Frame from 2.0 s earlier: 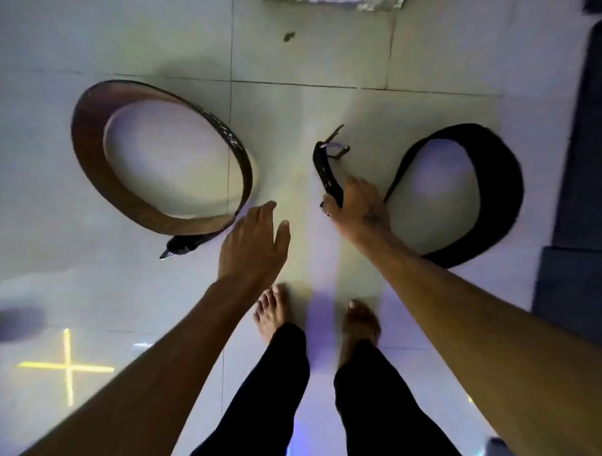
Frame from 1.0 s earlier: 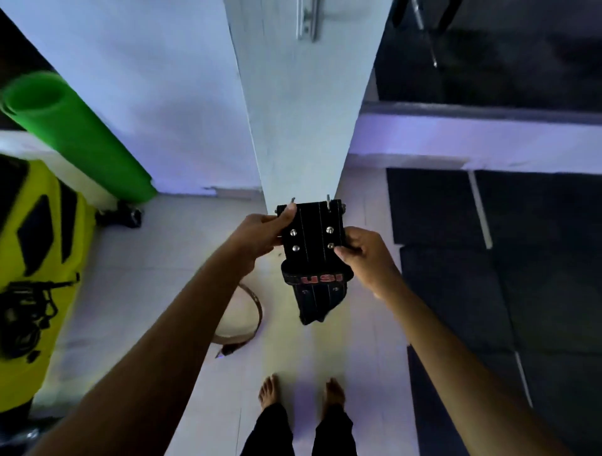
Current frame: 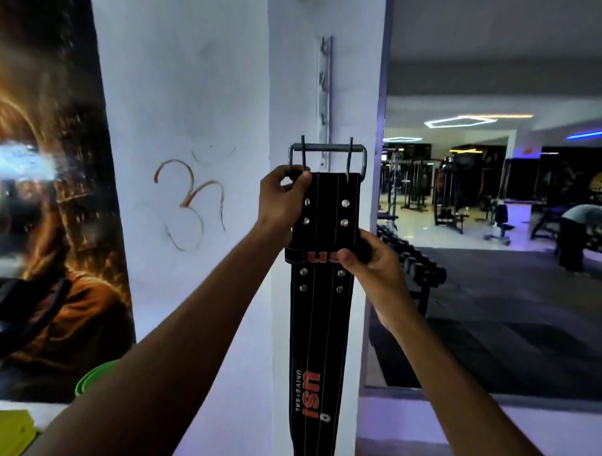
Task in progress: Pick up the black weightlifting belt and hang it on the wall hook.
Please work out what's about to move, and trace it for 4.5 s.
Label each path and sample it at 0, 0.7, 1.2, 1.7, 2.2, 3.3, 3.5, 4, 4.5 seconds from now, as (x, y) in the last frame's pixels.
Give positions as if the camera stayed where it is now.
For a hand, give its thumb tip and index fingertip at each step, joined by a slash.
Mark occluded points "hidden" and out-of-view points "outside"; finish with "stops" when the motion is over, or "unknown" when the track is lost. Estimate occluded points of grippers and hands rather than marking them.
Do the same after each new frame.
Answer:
black USI weightlifting belt: (320, 343) (339, 320) (340, 309) (340, 307) (342, 327) (351, 327) (354, 334) (355, 348) (374, 339)
left hand: (306, 173)/(308, 173) (314, 133)/(314, 137) (319, 124)/(319, 128) (322, 132)/(333, 149) (335, 287)/(334, 291) (336, 334)/(336, 334) (339, 345)/(334, 358) (326, 174)/(318, 168) (346, 185)/(352, 178)
right hand: (338, 253)/(341, 231) (351, 281)/(352, 276) (366, 256)/(362, 273) (358, 134)/(360, 133) (356, 142)/(359, 139) (376, 127)/(378, 126) (372, 137)/(375, 136) (368, 167)/(395, 162) (382, 179)/(385, 170)

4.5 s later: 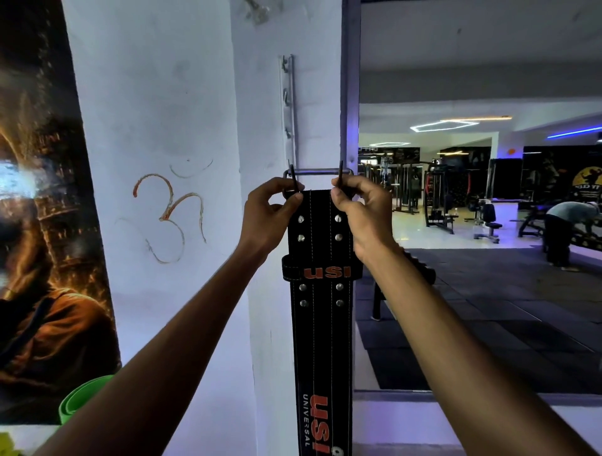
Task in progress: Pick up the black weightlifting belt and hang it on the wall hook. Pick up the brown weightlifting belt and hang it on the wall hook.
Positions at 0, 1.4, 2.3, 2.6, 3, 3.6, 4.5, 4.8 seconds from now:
black USI weightlifting belt: (323, 343) (244, 242) (262, 233) (253, 230) (21, 333) stops
left hand: (297, 197)/(302, 190) (269, 173)/(265, 166) (277, 178)/(272, 176) (278, 206)/(276, 202) (261, 238)/(262, 238) outside outside outside
right hand: (331, 191)/(332, 181) (294, 171)/(296, 162) (301, 173)/(312, 166) (304, 204)/(311, 192) (319, 246)/(318, 236) outside outside outside

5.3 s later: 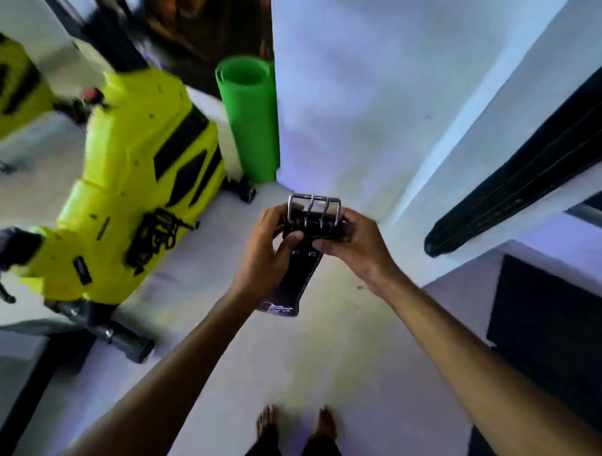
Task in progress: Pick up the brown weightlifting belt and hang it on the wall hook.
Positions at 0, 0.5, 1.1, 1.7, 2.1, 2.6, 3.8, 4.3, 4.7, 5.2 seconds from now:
brown-lined Rishi Fitness weightlifting belt: (290, 282) (471, 320) hidden hidden hidden hidden hidden hidden hidden hidden
right hand: (319, 253)/(323, 225) outside unknown

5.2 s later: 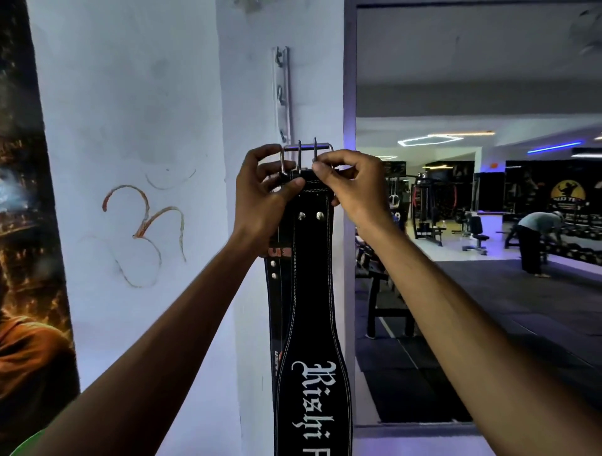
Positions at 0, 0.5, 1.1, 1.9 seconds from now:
brown-lined Rishi Fitness weightlifting belt: (313, 348) (282, 254) (286, 240) (284, 245)
left hand: (299, 184)/(281, 153) (276, 116)/(262, 93) (276, 115)/(266, 93) (277, 94)/(267, 125)
right hand: (316, 164)/(317, 161) (289, 95)/(291, 94) (281, 93)/(283, 93) (282, 99)/(293, 98)

